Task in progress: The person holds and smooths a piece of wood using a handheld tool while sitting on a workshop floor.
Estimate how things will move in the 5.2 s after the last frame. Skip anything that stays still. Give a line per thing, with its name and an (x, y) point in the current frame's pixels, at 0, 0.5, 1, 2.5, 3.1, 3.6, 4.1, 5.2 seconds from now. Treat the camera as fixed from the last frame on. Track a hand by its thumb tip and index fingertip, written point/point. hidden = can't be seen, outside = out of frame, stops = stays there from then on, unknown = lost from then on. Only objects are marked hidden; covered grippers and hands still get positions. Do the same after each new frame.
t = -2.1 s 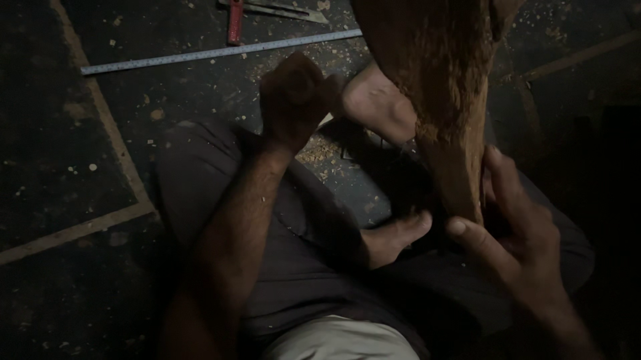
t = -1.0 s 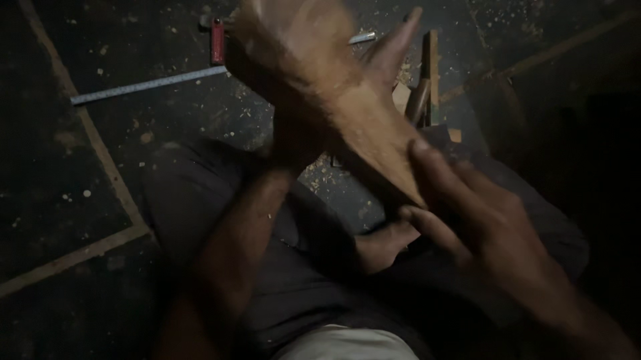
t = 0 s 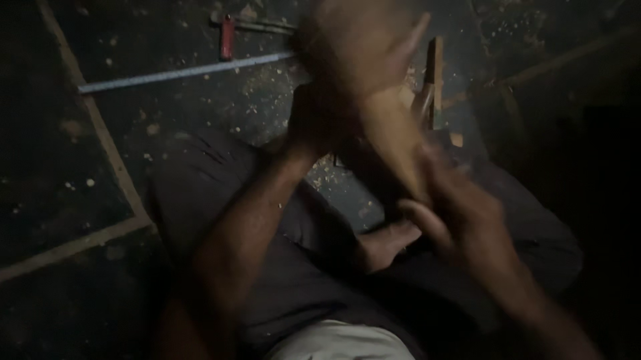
wooden mallet: (389, 115) (443, 122) (379, 119) (377, 133) (455, 133) (483, 140) (513, 125) (361, 116)
chisel with blue collar: hidden (291, 102) hidden (316, 115) (296, 89) (326, 89) (332, 92) hidden
left hand: (363, 106)/(349, 94) (321, 93)/(307, 101) (350, 100)/(341, 88) (348, 119)/(338, 107) (328, 81)/(312, 91) (357, 89)/(338, 84) (357, 99)/(350, 96) (343, 107)/(329, 94)
right hand: (408, 206)/(436, 143) (449, 222)/(483, 155) (422, 213)/(439, 143) (399, 208)/(417, 156) (442, 219)/(468, 167) (461, 222)/(495, 160) (474, 209)/(513, 134) (404, 214)/(427, 147)

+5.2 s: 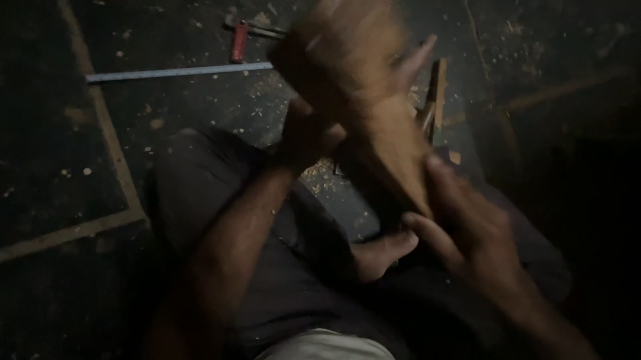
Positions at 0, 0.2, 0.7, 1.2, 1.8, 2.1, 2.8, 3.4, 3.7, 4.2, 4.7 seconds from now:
wooden mallet: (381, 125) (368, 132) (384, 134) (424, 189) (531, 165) (376, 148) (378, 135) (409, 145) (465, 149) (495, 155) (492, 156)
chisel with blue collar: hidden hidden (328, 115) (312, 115) (322, 117) hidden hidden (313, 127) (317, 113) (327, 109) (327, 109)
left hand: (358, 116)/(345, 102) (360, 121)/(344, 96) (349, 117)/(338, 112) (348, 112)/(329, 118) (351, 109)/(346, 103) (359, 114)/(356, 106) (365, 127)/(360, 114) (349, 127)/(334, 126) (344, 110)/(329, 116) (348, 111)/(340, 116) (351, 110)/(342, 113)
right hand: (413, 224)/(443, 160) (398, 215)/(425, 153) (401, 211)/(422, 160) (422, 247)/(435, 219) (489, 268)/(519, 211) (440, 245)/(437, 180) (408, 221)/(430, 164) (423, 241)/(448, 185) (453, 248)/(490, 188) (472, 247)/(521, 183) (472, 244)/(514, 181)

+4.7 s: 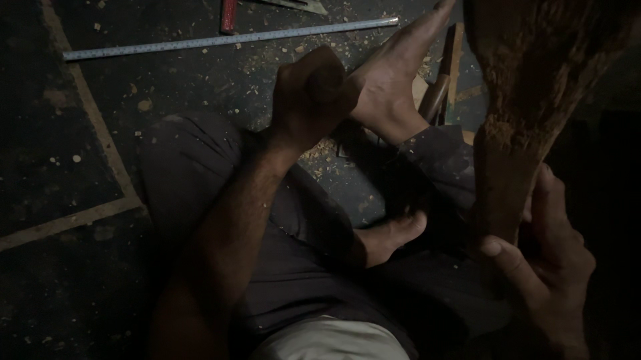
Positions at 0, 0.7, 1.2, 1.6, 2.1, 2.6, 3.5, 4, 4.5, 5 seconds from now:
wooden mallet: (516, 135) (531, 140) (473, 107) (370, 113) (358, 120) (495, 124) (412, 164) (425, 168) stops
chisel with blue collar: (324, 82) (324, 85) (327, 90) (328, 89) (330, 88) (332, 86) (294, 43) (284, 56) (294, 62) (297, 61)
left hand: (352, 82)/(342, 87) (345, 85)/(337, 96) (346, 95)/(338, 89) (348, 95)/(338, 85) (363, 94)/(359, 70) (356, 87)/(343, 91) (322, 53)/(290, 20) outside/(287, 28) (292, 2)/(303, 30) (301, 8)/(311, 34)
right hand: (486, 235)/(541, 164) (489, 248)/(546, 169) (425, 224)/(444, 180) (409, 218)/(426, 153) (393, 219)/(412, 156) (464, 236)/(515, 161) (416, 230)/(428, 198) (419, 231)/(417, 201) stops

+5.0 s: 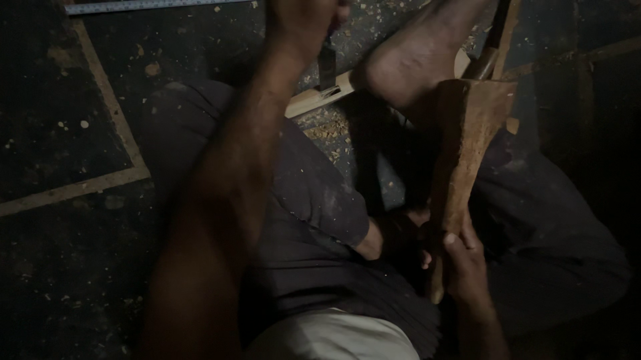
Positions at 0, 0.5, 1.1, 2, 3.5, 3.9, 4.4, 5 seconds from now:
wooden mallet: (461, 160) (464, 160) (459, 96) (406, 76) (425, 106) (395, 100) (358, 94) (456, 115)
chisel with blue collar: (325, 36) (324, 38) (351, 46) hidden (332, 53) (325, 60) (337, 62) (354, 65)
left hand: outside/(343, 4) outside/(342, 10) (389, 37)/(382, 22) (380, 53)/(372, 59) (363, 54)/(352, 57) (360, 57)/(351, 57) (357, 60)/(350, 55) (374, 59)/(364, 61)
right hand: (445, 231)/(443, 195) (448, 232)/(450, 195) (466, 231)/(533, 159) (435, 212)/(475, 140) (417, 216)/(466, 152) (412, 211)/(451, 147) (410, 204)/(428, 138) (442, 197)/(472, 151)

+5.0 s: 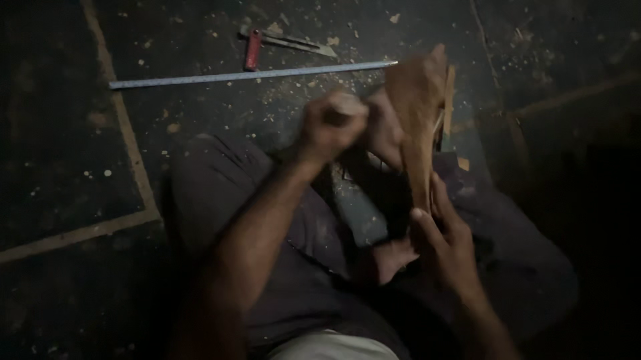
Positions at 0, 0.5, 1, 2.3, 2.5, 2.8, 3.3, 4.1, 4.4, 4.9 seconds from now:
wooden mallet: (419, 145) (445, 161) (450, 153) (366, 134) (424, 130) (395, 128) (361, 128) (436, 156) (455, 150) (458, 156)
chisel with blue collar: (340, 112) (272, 96) (282, 99) (329, 100) (336, 101) (328, 109) (320, 104) (299, 92) (315, 95) (317, 94)
left hand: (355, 108)/(348, 109) (293, 78)/(289, 87) (301, 79)/(296, 89) (347, 117)/(352, 108) (346, 115)/(345, 108) (347, 112)/(346, 105) (349, 114)/(344, 107) (331, 85)/(320, 90) (342, 89)/(331, 100) (348, 96)/(336, 105)
right hand: (416, 209)/(434, 172) (433, 229)/(445, 201) (436, 242)/(455, 199) (411, 229)/(425, 170) (409, 225)/(440, 168) (404, 225)/(429, 171) (391, 211)/(410, 159) (429, 236)/(454, 196) (442, 242)/(473, 197) (443, 256)/(480, 204)

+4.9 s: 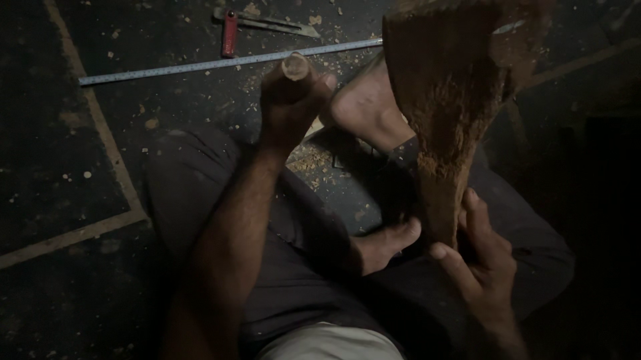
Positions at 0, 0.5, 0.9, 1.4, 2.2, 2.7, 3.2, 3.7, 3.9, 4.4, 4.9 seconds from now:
wooden mallet: (448, 140) (362, 126) (442, 125) (352, 121) (331, 116) (368, 217) (356, 246) stops
chisel with blue collar: (295, 82) (296, 84) (296, 86) hidden hidden (254, 72) (291, 73) (285, 86) (293, 76) stops
chisel with green blade: (421, 110) (421, 110) (421, 110) (421, 110) (421, 110) (421, 110) (421, 110) (425, 100) (455, 78) (303, 64) (347, 161)
left hand: (330, 82)/(318, 92) (337, 107)/(332, 106) (324, 86)/(312, 94) (331, 108)/(321, 99) (337, 107)/(319, 76) (298, 77)/(287, 57) (293, 82)/(292, 66) (296, 131)/(278, 108) (309, 62)/(301, 69) (333, 59)/(321, 48) (373, 222)/(399, 205)
right hand: (435, 245)/(473, 190) (390, 222)/(411, 170) (426, 231)/(468, 179) (386, 217)/(406, 165) (372, 209)/(387, 158) (387, 286)/(395, 247) (443, 133)/(443, 137) (415, 114)/(430, 117) (443, 84)/(454, 75) (347, 150)/(350, 127) (355, 193)/(343, 167)

